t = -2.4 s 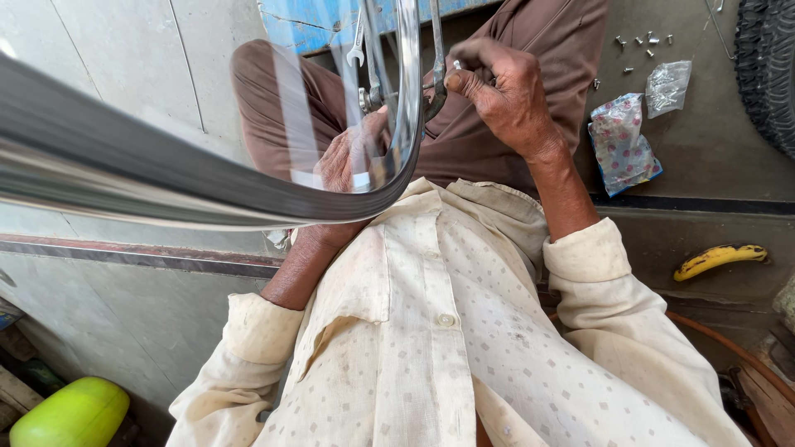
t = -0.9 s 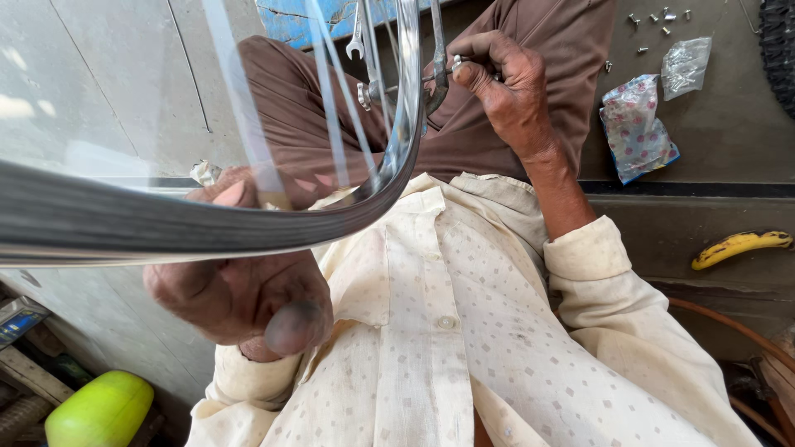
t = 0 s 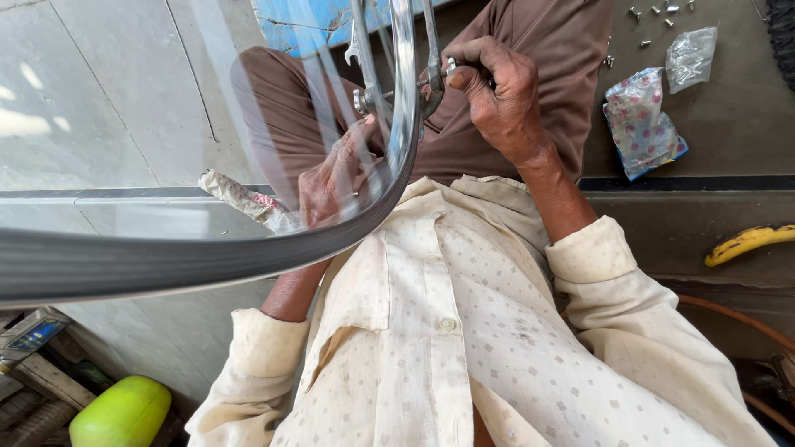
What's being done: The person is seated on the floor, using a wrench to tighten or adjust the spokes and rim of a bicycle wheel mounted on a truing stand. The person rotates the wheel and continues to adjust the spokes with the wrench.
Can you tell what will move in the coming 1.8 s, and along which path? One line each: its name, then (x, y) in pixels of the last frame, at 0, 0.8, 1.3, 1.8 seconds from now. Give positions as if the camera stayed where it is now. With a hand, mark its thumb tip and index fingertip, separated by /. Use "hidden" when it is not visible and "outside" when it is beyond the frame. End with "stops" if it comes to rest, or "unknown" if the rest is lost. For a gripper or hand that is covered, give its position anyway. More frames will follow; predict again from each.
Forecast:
left hand: (382, 170)/(364, 124) (383, 181)/(372, 141) (390, 159)/(404, 138) (402, 162)/(396, 130)

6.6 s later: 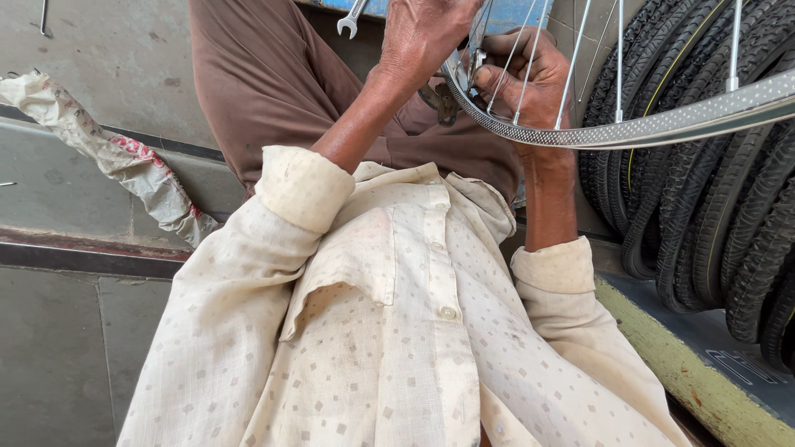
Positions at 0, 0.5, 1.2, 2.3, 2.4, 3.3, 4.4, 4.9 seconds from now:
ring-shaped metal spoke wrench: (476, 65) (476, 61) (468, 71) (481, 68) (480, 69) (488, 72) (508, 17) (486, 65)
left hand: outside (482, 81)/(476, 55) (485, 61)/(456, 51) (487, 75)/(492, 54) (491, 75)/(504, 56) (498, 34)/(494, 19) (498, 11)/(501, 12) (493, 36)/(501, 8)
right hand: (475, 73)/(490, 47) (516, 89)/(518, 66) (495, 91)/(496, 72) (495, 70)/(474, 54) (488, 69)/(476, 46) (501, 54)/(499, 47) (508, 43)/outside (499, 61)/(501, 46)

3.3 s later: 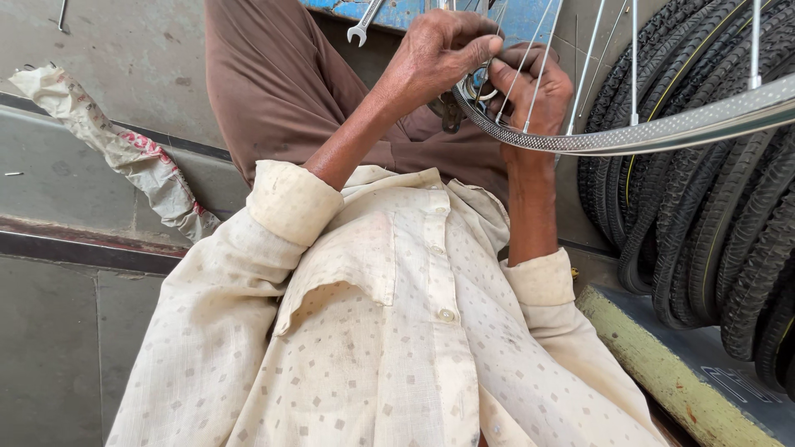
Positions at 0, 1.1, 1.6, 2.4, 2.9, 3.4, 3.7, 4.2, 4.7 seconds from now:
ring-shaped metal spoke wrench: (487, 79) (507, 27) (485, 73) (502, 63) (511, 40) (512, 35) (508, 38) (482, 60) (478, 80)
left hand: (498, 42)/(494, 28) (498, 21)/(501, 21) (493, 45)/(502, 18) (488, 18)/(480, 38) (511, 41)/(509, 47) (493, 39)/(501, 40) (484, 14)/(483, 22) (485, 20)/(482, 33) (488, 61)/(488, 49)
right hand: (500, 62)/(498, 56) (507, 52)/(529, 10) (498, 68)/(500, 54) (523, 68)/(525, 41) (513, 68)/(551, 30) (529, 46)/(535, 16) (526, 38)/(532, 17) (497, 56)/(501, 43) (486, 79)/(495, 63)

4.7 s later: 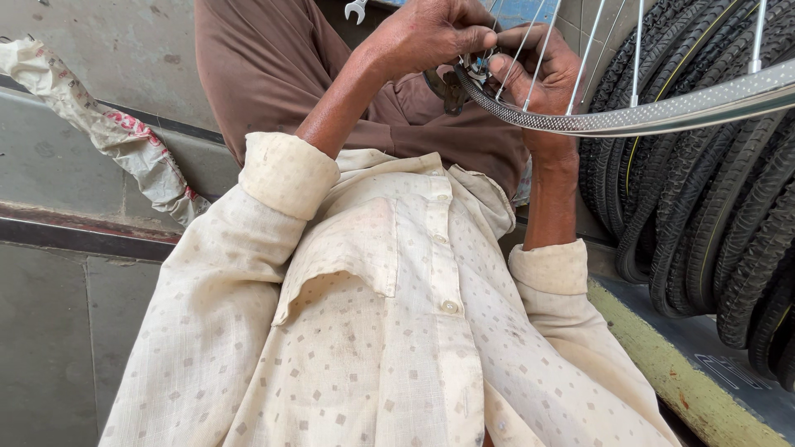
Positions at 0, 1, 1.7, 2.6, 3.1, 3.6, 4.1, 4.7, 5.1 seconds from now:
ring-shaped metal spoke wrench: (482, 61) (515, 33) (510, 31) (510, 33) (510, 35) (486, 56) (482, 64) stops
left hand: (492, 41)/(492, 29) (501, 25)/(503, 22) (499, 37)/(501, 26) (480, 3)/(480, 6) (497, 6)/(487, 21) (491, 13)/(488, 25) (501, 52)/(482, 40) (505, 56)/(485, 40) (509, 48)/(485, 38)
right hand: (491, 59)/(501, 42) (547, 38)/(542, 14) (531, 46)/(535, 19) (530, 41)/(544, 3) (520, 43)/(536, 12) (496, 66)/(504, 35) (488, 64)/(496, 35) (517, 71)/(518, 49) (508, 74)/(498, 71)

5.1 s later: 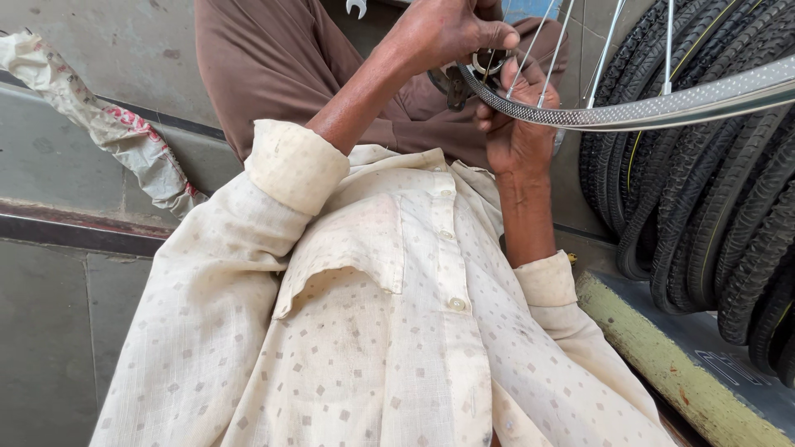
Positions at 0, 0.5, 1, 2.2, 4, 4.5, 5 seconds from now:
ring-shaped metal spoke wrench: (489, 62) (498, 65) (504, 64) (501, 46) (495, 45) stops
left hand: (515, 40)/(490, 31) (506, 48)/(496, 60) (498, 63)/(516, 35) (508, 20)/(490, 43) unknown
right hand: (515, 66)/(505, 63) (530, 74)/(505, 71) (545, 77)/(505, 61) (521, 48)/(524, 26) (510, 43)/(491, 9) (500, 44)/(493, 20) (504, 47)/(498, 17)

